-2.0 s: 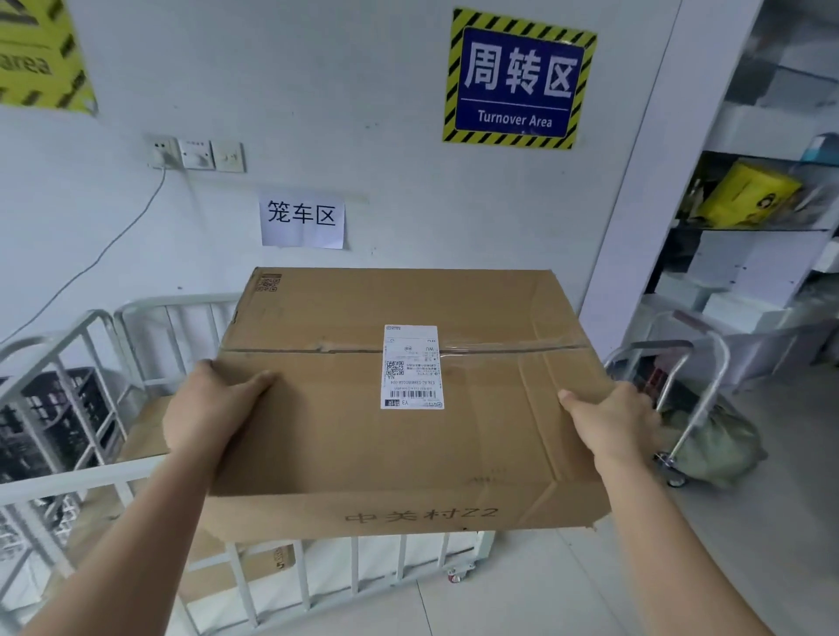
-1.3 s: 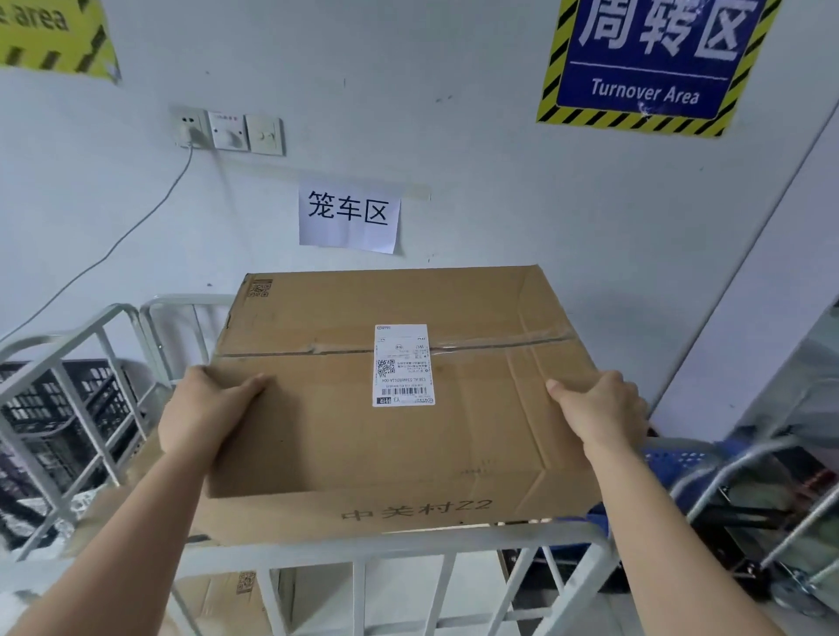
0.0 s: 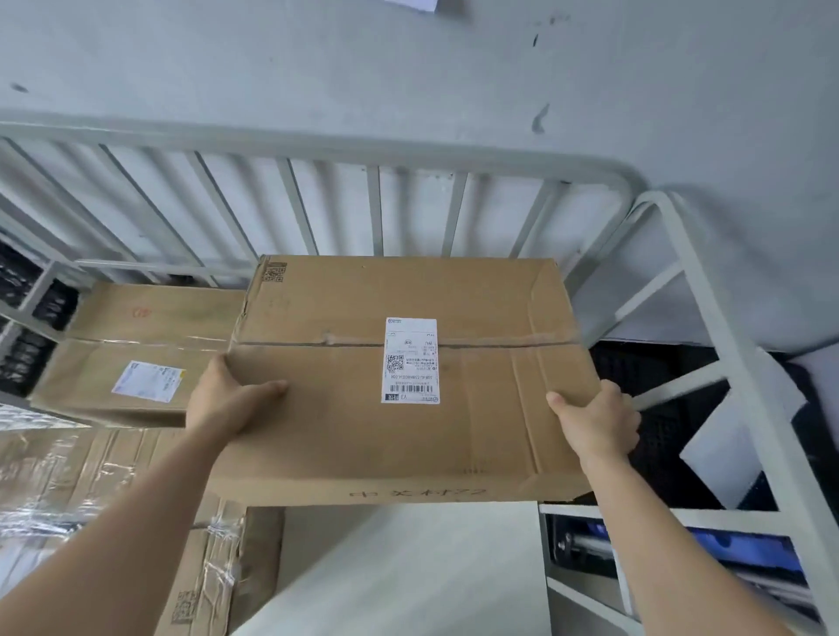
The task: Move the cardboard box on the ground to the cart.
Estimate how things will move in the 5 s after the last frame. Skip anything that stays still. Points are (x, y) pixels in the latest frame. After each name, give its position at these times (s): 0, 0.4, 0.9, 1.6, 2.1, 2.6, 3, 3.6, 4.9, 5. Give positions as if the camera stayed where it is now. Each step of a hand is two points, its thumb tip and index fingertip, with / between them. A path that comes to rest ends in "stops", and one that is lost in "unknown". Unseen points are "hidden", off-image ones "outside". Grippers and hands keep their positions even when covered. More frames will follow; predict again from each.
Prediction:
left hand: (287, 384)/(239, 363) (324, 391)/(286, 370) (335, 403)/(305, 383) (350, 449)/(320, 394) (337, 432)/(322, 402) (346, 425)/(348, 402) (386, 442)/(399, 424) unknown
right hand: (547, 391)/(593, 395) (507, 403)/(541, 406) (491, 418)/(516, 417) (469, 458)/(495, 408) (467, 444)/(481, 409) (475, 446)/(488, 423) (563, 514)/(582, 484) unknown

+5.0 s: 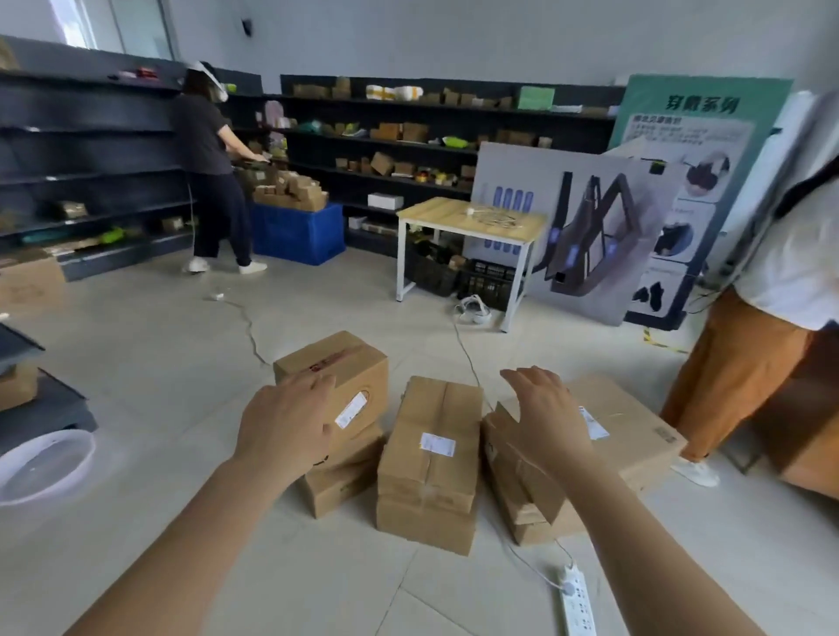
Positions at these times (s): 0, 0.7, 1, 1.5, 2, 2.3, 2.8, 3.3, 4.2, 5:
brown cardboard box with red-stamped label: (603, 435) (603, 435) (603, 435) (603, 435) (587, 433) (583, 444) (579, 424) (559, 375) (502, 416) (310, 521)
left hand: (337, 412)/(334, 365) (553, 394)/(548, 367) (565, 386)/(558, 371) (563, 401)/(553, 399) (558, 447)/(530, 452) (555, 443)/(532, 459) (551, 429)/(528, 432) (541, 404)/(517, 413) (478, 566)/outside outside
right hand: (492, 406)/(501, 365) (665, 398)/(675, 373) (668, 384)/(676, 367) (660, 388)/(664, 380) (647, 403)/(649, 397) (636, 417)/(650, 413) (628, 393)/(643, 393) (596, 339)/(604, 336) (473, 346)/(473, 344) (253, 391)/(241, 394)

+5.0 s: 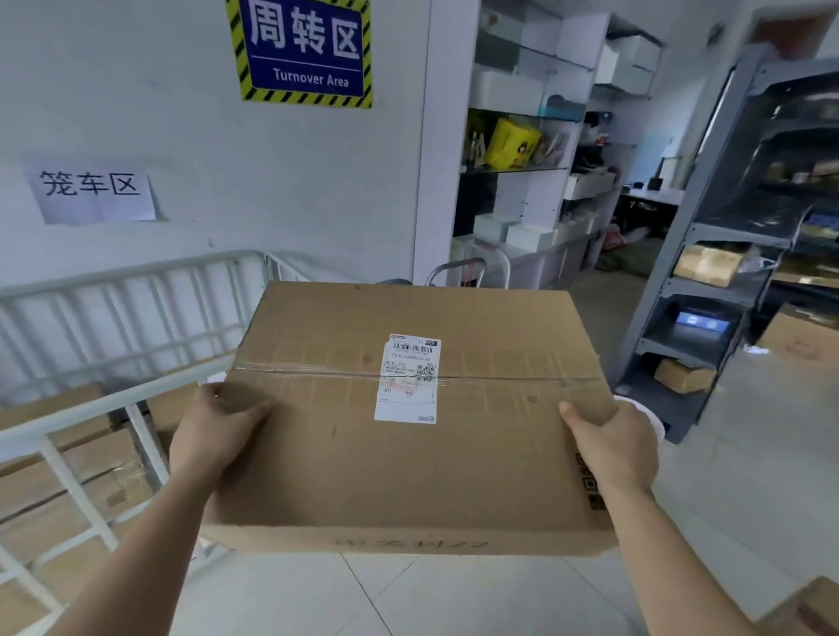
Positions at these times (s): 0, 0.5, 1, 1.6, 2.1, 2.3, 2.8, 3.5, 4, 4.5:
brown cardboard box with red-stamped label: (412, 409) (361, 316) (306, 252) (266, 226) (218, 250) (213, 273) (229, 339) (244, 411) (248, 442) (248, 444)
left hand: (271, 398)/(226, 387) (240, 327)/(194, 324) (204, 271)/(164, 271) (173, 252)/(131, 256) (136, 275)/(99, 283) (134, 293)/(101, 304) (161, 353)/(133, 369) (180, 431)/(158, 439) (187, 465)/(163, 473) (208, 473)/(171, 468)
right hand: (562, 398)/(588, 415) (469, 306)/(499, 313) (398, 248)/(422, 258) (337, 218)/(356, 222) (283, 234)/(303, 238) (275, 255)/(295, 258) (285, 314)/(305, 313) (295, 381)/(310, 378) (305, 414)/(313, 407) (303, 424)/(304, 404)

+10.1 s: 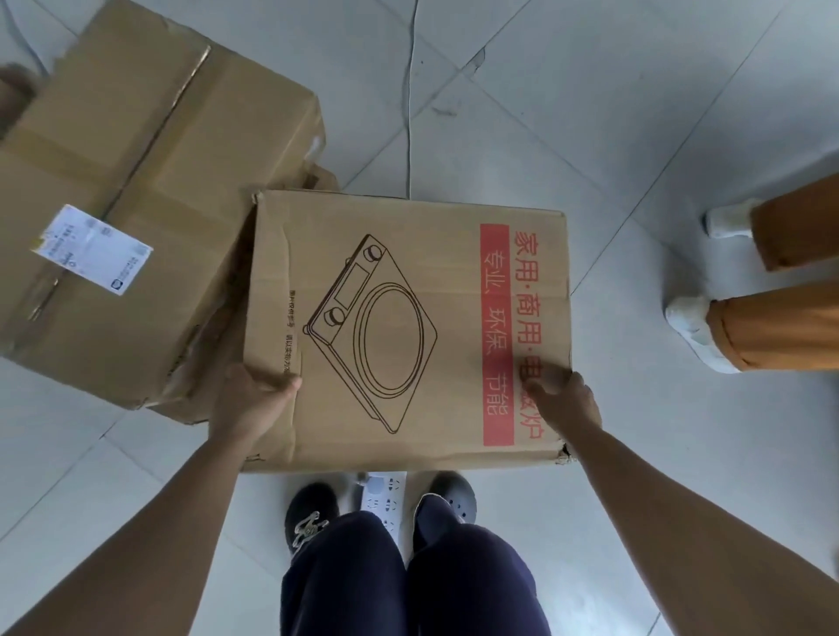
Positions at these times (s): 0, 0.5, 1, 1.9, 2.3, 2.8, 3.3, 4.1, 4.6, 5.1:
induction cooker box with red stripe: (409, 332) (411, 317) (276, 242) hidden hidden hidden hidden hidden hidden hidden
left hand: (305, 378)/(263, 375) (254, 364)/(187, 353) outside unknown
right hand: (525, 381)/(561, 380) (577, 362)/(617, 359) (722, 235)/(787, 197) unknown

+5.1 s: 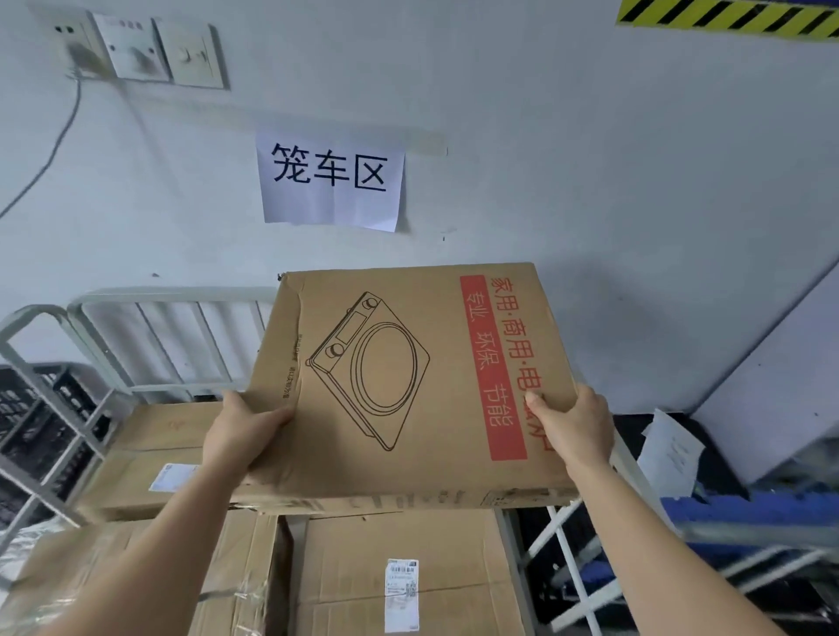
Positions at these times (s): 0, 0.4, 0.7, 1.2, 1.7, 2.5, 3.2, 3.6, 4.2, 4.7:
induction cooker box with red stripe: (409, 383) (411, 384) (408, 395) (403, 421) (410, 429) (413, 434) (411, 438) stops
left hand: (293, 403)/(256, 405) (326, 409)/(289, 410) (335, 422)/(302, 421) (337, 454)/(310, 446) (344, 465)/(320, 455) (349, 460)/(323, 452) (346, 476)/(326, 460) (354, 490)/(325, 459) (378, 462)/(374, 435) (457, 427)/(468, 393)
right hand: (524, 387)/(556, 394) (500, 392)/(525, 393) (479, 402)/(501, 403) (469, 445)/(484, 441) (478, 459)/(497, 455) (479, 453)/(501, 453) (480, 468)/(492, 459) (464, 470)/(502, 451) (474, 459)/(485, 444) (552, 469)/(576, 437)

